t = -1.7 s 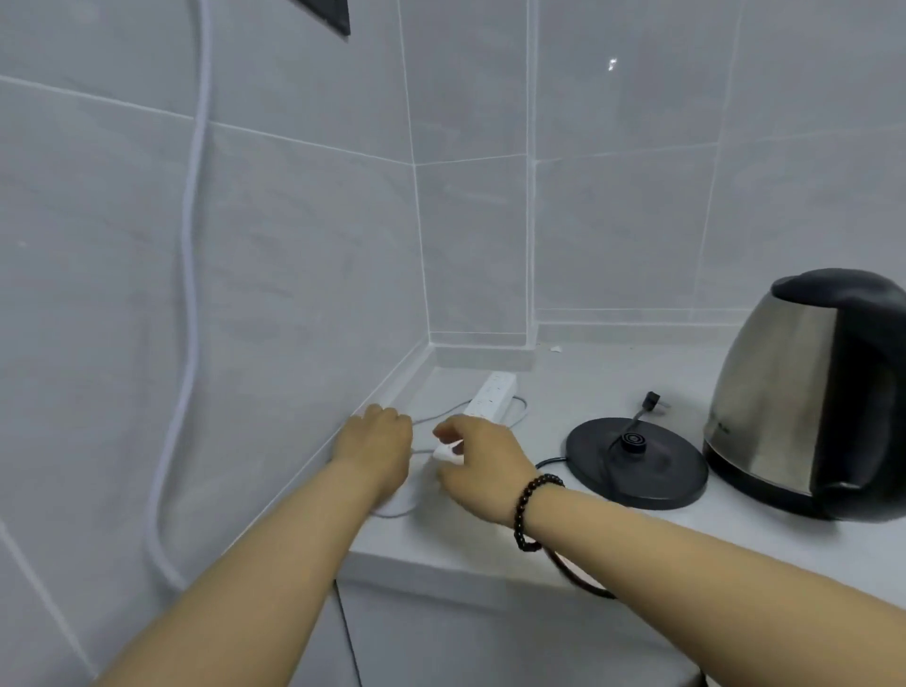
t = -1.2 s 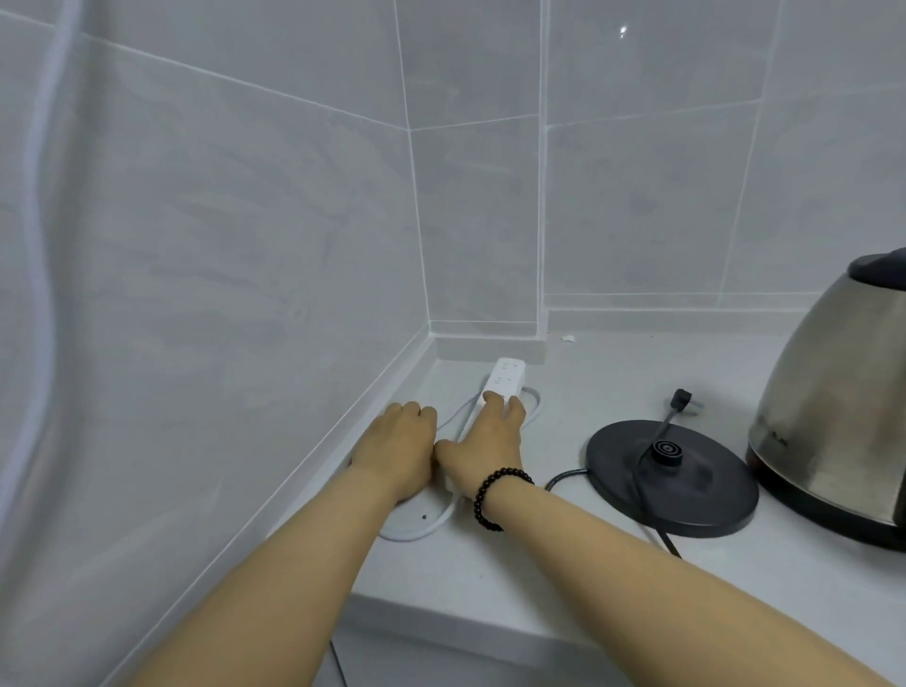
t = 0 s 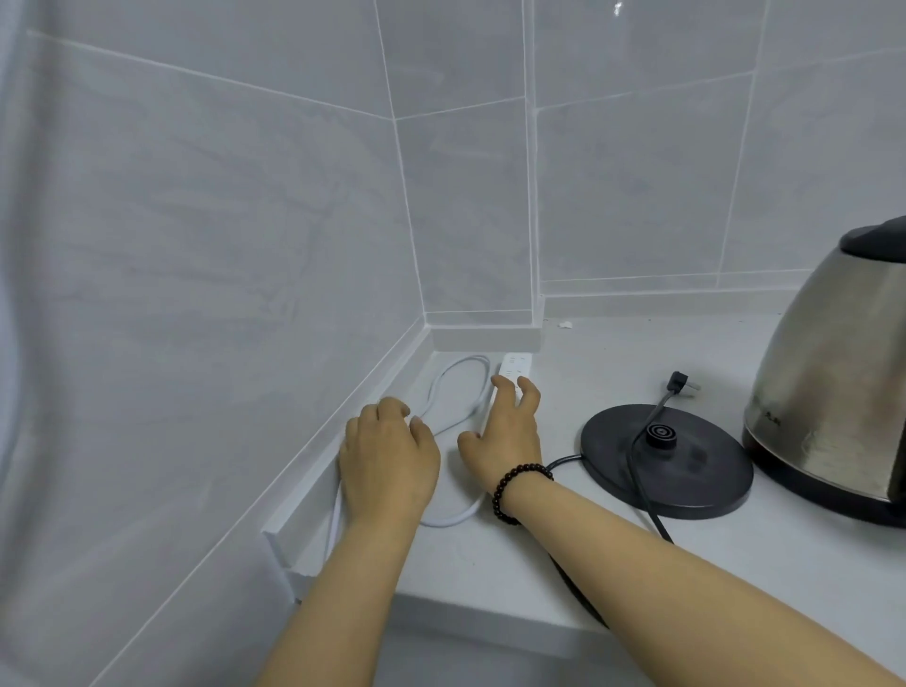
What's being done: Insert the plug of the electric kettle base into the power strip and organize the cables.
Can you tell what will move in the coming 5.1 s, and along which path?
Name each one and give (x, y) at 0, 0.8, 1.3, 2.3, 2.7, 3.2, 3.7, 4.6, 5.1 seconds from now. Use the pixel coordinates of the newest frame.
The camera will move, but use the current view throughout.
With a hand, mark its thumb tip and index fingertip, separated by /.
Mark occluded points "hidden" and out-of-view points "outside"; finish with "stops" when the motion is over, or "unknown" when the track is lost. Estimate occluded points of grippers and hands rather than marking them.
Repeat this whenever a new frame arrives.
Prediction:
white power strip with cable: (507, 401) (482, 406) (492, 407) stops
black plug with cord: (678, 382) (678, 382) (680, 380) (701, 385) (685, 262) (700, 346) (714, 365) (472, 375) (483, 405)
left hand: (411, 415)/(407, 408) (487, 469)/(481, 428) (494, 460)/(482, 424) (648, 385)/(662, 421) (627, 356)/(647, 382) (621, 415)/(632, 441) (628, 420)/(637, 453) (507, 441)/(458, 392) (500, 443)/(456, 386)
right hand: (473, 435)/(491, 379) (495, 427)/(487, 390) (648, 413)/(652, 414) (624, 469)/(649, 480) (619, 474)/(642, 483) (680, 391)/(664, 388) (691, 386)/(673, 388) (480, 366)/(494, 412) (480, 398)/(517, 429)

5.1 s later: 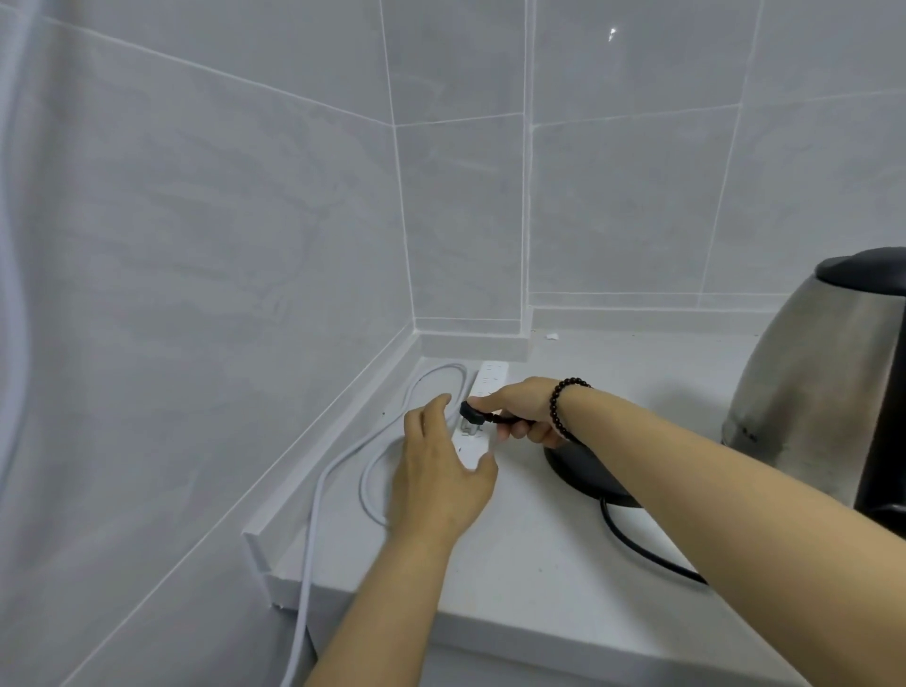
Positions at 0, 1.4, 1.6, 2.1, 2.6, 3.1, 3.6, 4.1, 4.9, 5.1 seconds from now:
round black kettle base: (592, 467) (592, 467) (592, 467) (592, 467) (592, 467) (592, 467) (619, 456) (616, 462) (636, 452) (645, 457)
left hand: (487, 450)/(446, 392) (490, 442)/(454, 396) (489, 441)/(459, 398) (492, 440)/(466, 411) (495, 441)/(460, 400) (491, 448)/(467, 414) stops
right hand: (469, 404)/(504, 437) (469, 417)/(495, 429) (471, 417)/(496, 428) (474, 417)/(495, 435) (471, 418)/(493, 434) (497, 398)/(518, 409) (580, 469)/(581, 400) (569, 492)/(576, 391) (611, 414)/(642, 376) (670, 453)/(664, 432)

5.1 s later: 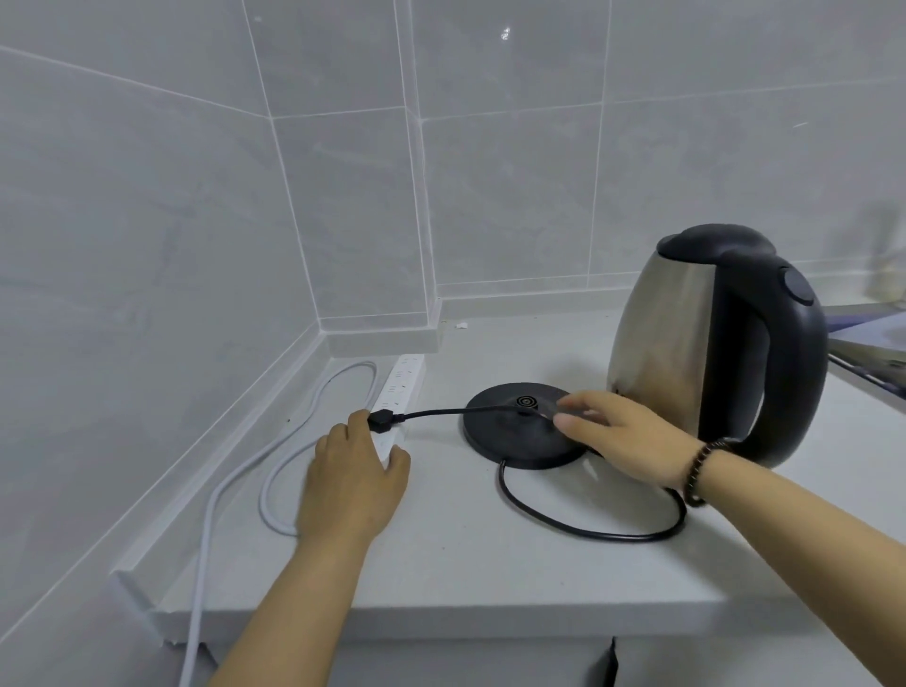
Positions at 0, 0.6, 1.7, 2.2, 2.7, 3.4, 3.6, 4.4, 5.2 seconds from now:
round black kettle base: (527, 422) (527, 422) (527, 422) (527, 422) (527, 422) (516, 429) (516, 424) (562, 488) (566, 482)
left hand: (395, 440)/(372, 412) (396, 441)/(371, 412) (386, 430)/(363, 406) (583, 490)/(550, 478) (540, 524)/(519, 536) (544, 517)/(545, 512) (498, 515)/(503, 489) (438, 463)/(448, 458) (499, 451)/(494, 425)
right hand: (554, 420)/(551, 402) (683, 518)/(683, 522) (460, 627)/(434, 645) unknown

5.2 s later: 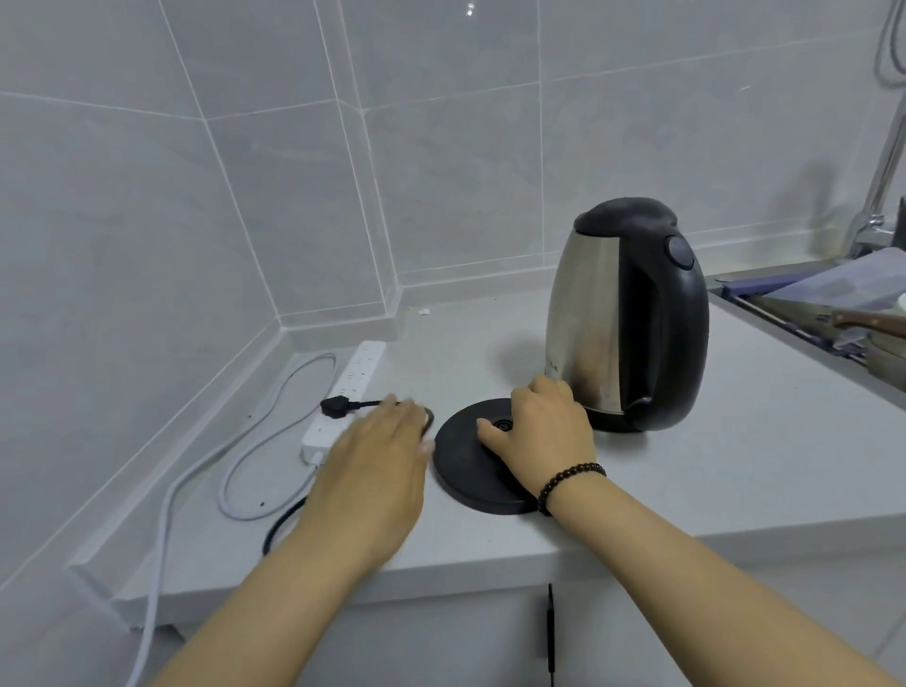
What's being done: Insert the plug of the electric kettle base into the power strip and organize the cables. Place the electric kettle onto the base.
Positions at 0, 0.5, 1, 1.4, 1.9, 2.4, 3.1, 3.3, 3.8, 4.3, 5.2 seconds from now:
white power strip with cable: (345, 395) (345, 395) (349, 392) (330, 392) (318, 392) stops
black plug with cord: (335, 407) (344, 404) (338, 405) (319, 405) stops
steel electric kettle with black handle: (623, 314) (623, 314) (623, 314) (623, 314) (623, 314) (623, 314) (623, 314) (623, 314) (623, 314) (623, 317) (522, 304)
left hand: (425, 427)/(426, 404) (420, 487)/(450, 437) (345, 423)/(346, 393) (327, 416)/(322, 402) (313, 415)/(294, 388) (435, 446)/(440, 410) (468, 476)/(434, 426) (471, 485)/(435, 426) (472, 482)/(444, 422) (471, 486)/(433, 436) (467, 479)/(433, 430)
right hand: (481, 413)/(524, 426) (489, 409)/(526, 414) (480, 419)/(491, 403) (479, 414)/(464, 377) (476, 415)/(469, 388) (476, 414)/(470, 400) (475, 399)/(472, 379) (521, 367)/(514, 349) (650, 305)/(703, 248) (637, 298)/(655, 338) (535, 265)/(568, 313)

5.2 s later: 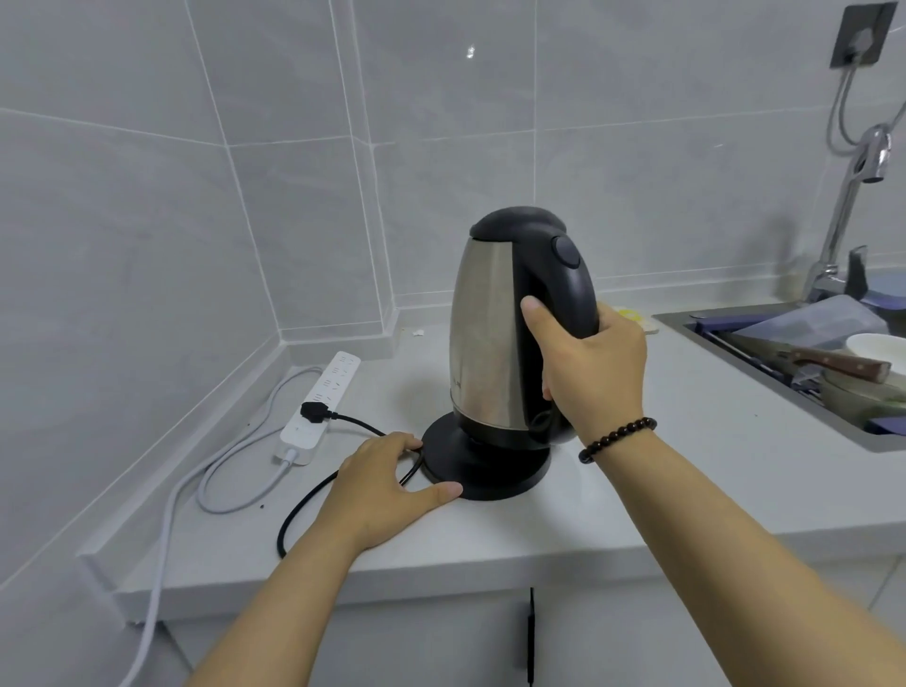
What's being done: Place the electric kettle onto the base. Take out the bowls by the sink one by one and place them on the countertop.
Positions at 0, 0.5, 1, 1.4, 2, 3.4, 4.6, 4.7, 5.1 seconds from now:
round black kettle base: (484, 459) (484, 459) (484, 459) (484, 459) (466, 474) (421, 404) (438, 402) stops
steel electric kettle with black handle: (515, 327) (484, 355) (473, 359) (478, 364) (476, 361) (427, 316) (427, 329) stops
left hand: (458, 487)/(427, 442) (461, 486)/(426, 441) (458, 485)/(429, 448) (420, 472)/(420, 444) (324, 446)/(318, 418) (311, 445)/(304, 427) (422, 411)/(434, 401) (449, 406)/(461, 394) (595, 391)/(612, 387)
right hand: (528, 294)/(555, 336) (487, 324)/(510, 362) (471, 331)/(492, 366) (477, 346)/(493, 375) (463, 345)/(484, 375) (385, 295)/(400, 317) (486, 387)/(488, 366) (515, 389)/(513, 370) (665, 375)/(656, 366)

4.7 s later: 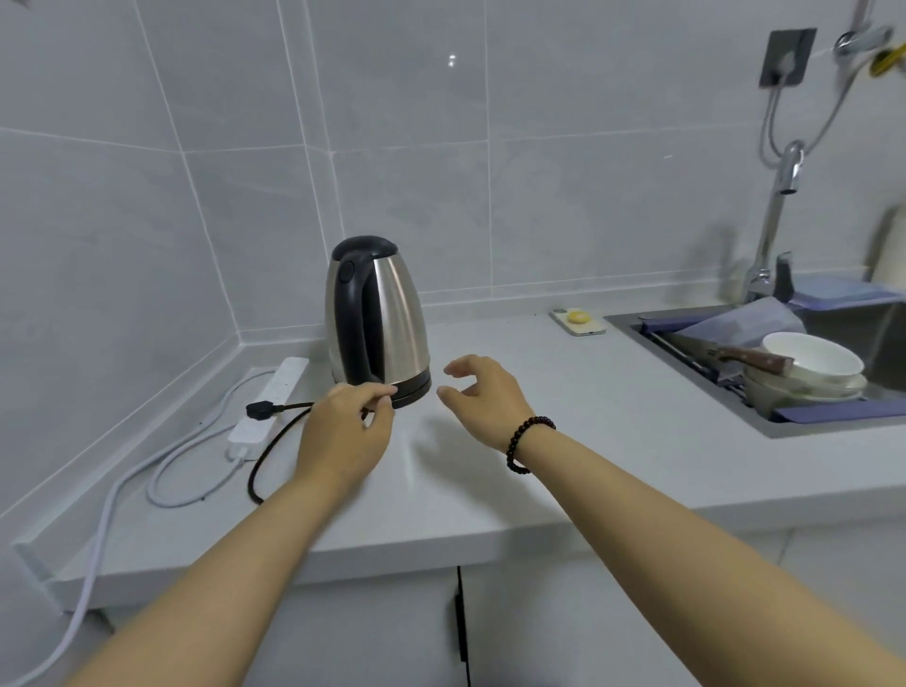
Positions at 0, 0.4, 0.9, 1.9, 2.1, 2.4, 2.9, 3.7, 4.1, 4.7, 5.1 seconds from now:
small white bowl: (811, 358) (811, 358) (811, 358) (801, 358) (801, 360) (818, 353) (795, 288) (523, 329) (480, 368) (477, 351) (464, 343)
left hand: (383, 400)/(395, 389) (520, 385)/(536, 382) (725, 383)/(701, 342) (760, 397)/(730, 349) (758, 395)/(728, 348) (753, 391)/(719, 346) (677, 349)/(650, 335) (491, 324)/(497, 320) (454, 363)/(457, 355) (445, 381)/(421, 377) (437, 387)/(427, 381)
right hand: (443, 384)/(445, 367) (581, 370)/(576, 362) (776, 369)/(765, 359) (853, 372)/(858, 375) (858, 370)/(855, 370) (879, 352)/(870, 358) (858, 288)/(837, 300) (576, 320)/(545, 316) (472, 388)/(494, 313) (453, 368)/(499, 301) (437, 352)/(490, 310)

